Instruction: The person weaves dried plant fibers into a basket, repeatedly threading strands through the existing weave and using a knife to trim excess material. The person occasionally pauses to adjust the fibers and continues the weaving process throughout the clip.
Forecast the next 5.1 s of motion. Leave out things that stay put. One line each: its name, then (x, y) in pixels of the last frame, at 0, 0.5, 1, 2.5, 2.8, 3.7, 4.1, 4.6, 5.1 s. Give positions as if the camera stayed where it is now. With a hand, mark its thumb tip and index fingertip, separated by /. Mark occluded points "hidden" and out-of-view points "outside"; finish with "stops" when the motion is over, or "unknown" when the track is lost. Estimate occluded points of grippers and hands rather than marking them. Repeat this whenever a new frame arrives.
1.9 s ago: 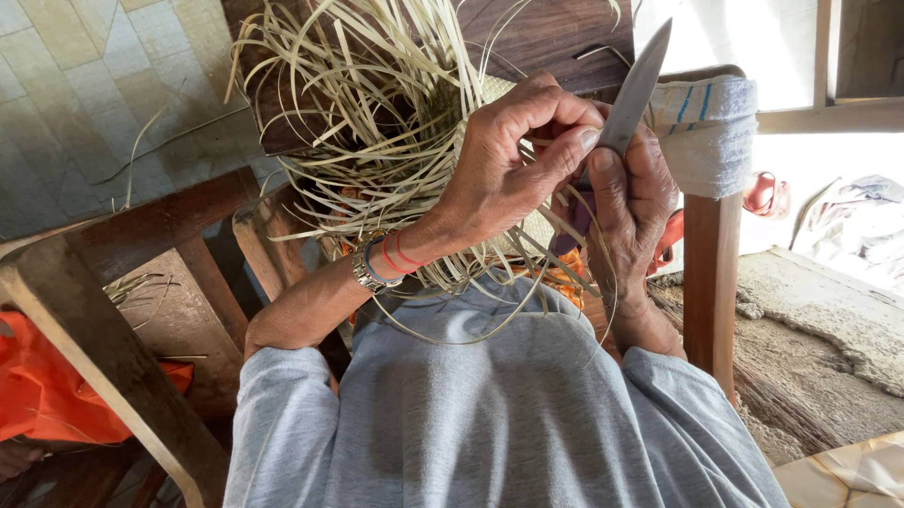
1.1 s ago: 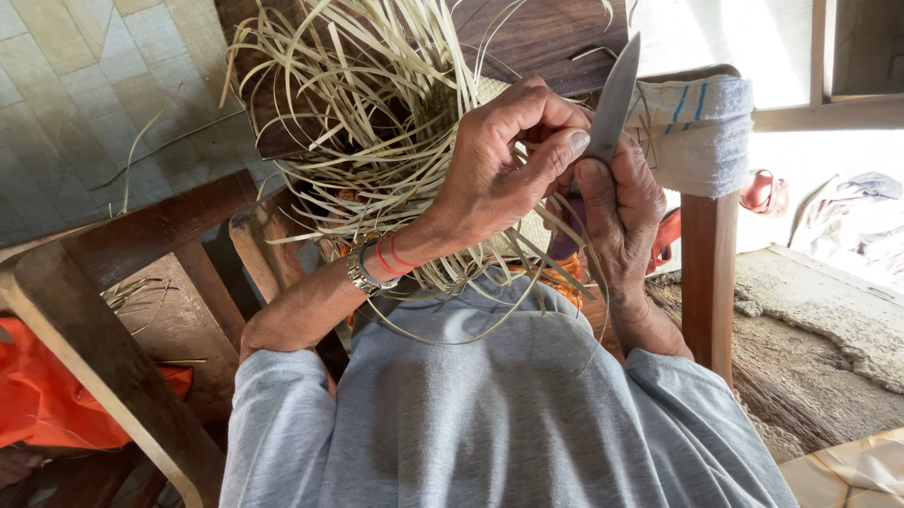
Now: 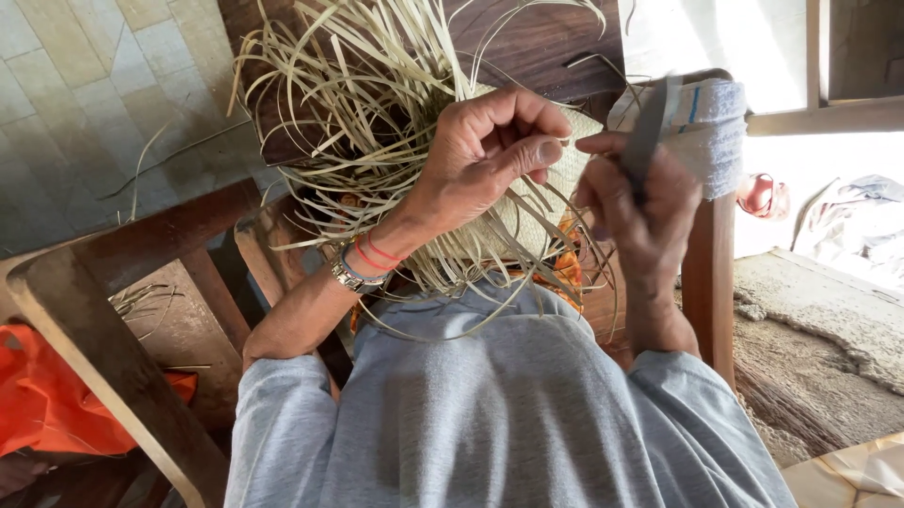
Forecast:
knife with purple handle: (637, 152) (627, 129) (623, 129) (623, 136) (619, 134) (639, 143) (641, 153) (654, 169) (643, 150)
left hand: (562, 148)/(563, 136) (570, 171)/(564, 146) (572, 168)/(563, 147) (558, 155)/(551, 149) (544, 171)/(548, 163) (501, 132)/(509, 122) (481, 117)/(480, 97) (440, 60)/(433, 17) outside
right hand: (603, 155)/(585, 147) (576, 156)/(569, 157) (579, 154)/(576, 156) (578, 142)/(574, 168) (577, 146)/(570, 162) (607, 151)/(602, 163) (606, 161)/(600, 171) (619, 178)/(615, 193) (616, 164)/(604, 163)

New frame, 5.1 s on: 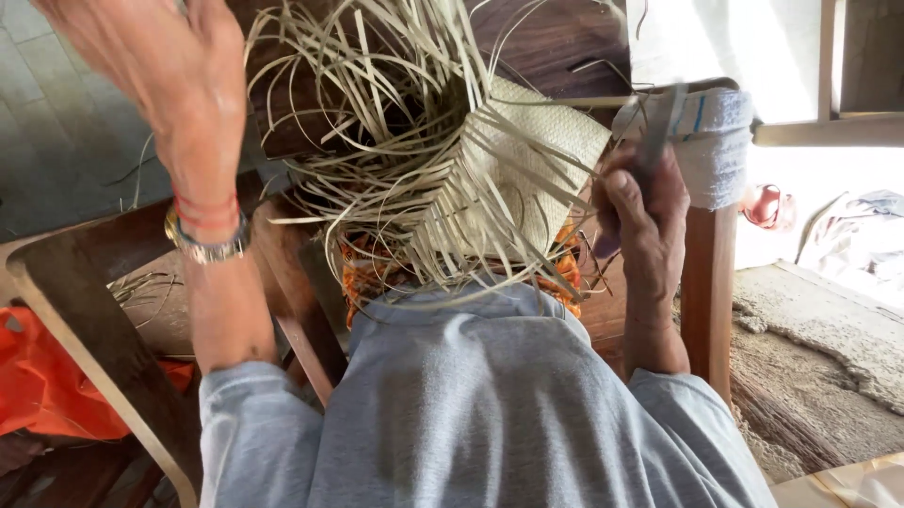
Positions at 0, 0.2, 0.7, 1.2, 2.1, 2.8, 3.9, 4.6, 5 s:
knife with purple handle: (647, 158) (613, 130) (559, 48) (553, 13) stops
partly woven fiber basket: (492, 167) (492, 167) (486, 171) (484, 206) (466, 231) (460, 222) (470, 224) (456, 152) (445, 165)
left hand: outside (412, 89)/(400, 113) (481, 101)/(463, 132) (469, 174)/(436, 220) (460, 200)/(448, 180) (437, 177)/(424, 196) (486, 185)/(470, 171) (415, 115)/(426, 147) (419, 176)/(434, 167)
right hand: (619, 171)/(608, 170) (598, 124)/(600, 129) (540, 31)/(539, 28) (489, 178)/(496, 135) (456, 188)/(448, 171) (436, 200)/(460, 187) (603, 172)/(680, 48) (587, 63)/(542, 81) (441, 186)/(459, 178)

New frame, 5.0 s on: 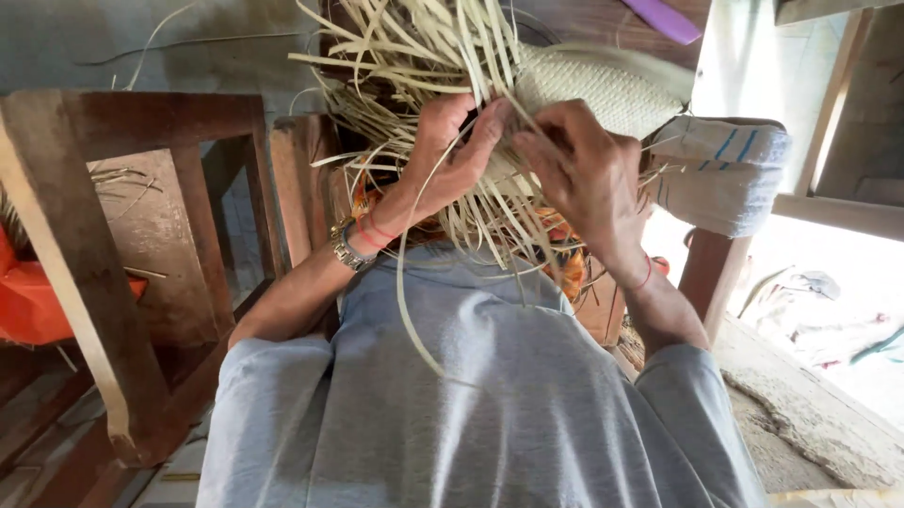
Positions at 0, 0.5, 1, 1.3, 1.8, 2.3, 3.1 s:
partly woven fiber basket: (537, 113) (521, 112) (518, 108) (512, 108) (516, 118) (522, 108) (534, 120)
left hand: (507, 117)/(519, 114) (272, 53)/(286, 63) (464, 95)/(445, 96) (472, 116)/(454, 135) (452, 136)/(465, 143) (464, 135)/(474, 134) (496, 145)/(502, 147)
right hand: (527, 133)/(542, 131) (523, 130)/(529, 144) (519, 133)/(528, 148) (515, 137)/(523, 146) (508, 120)/(501, 118) (484, 150)/(491, 137) (516, 175)/(509, 170)

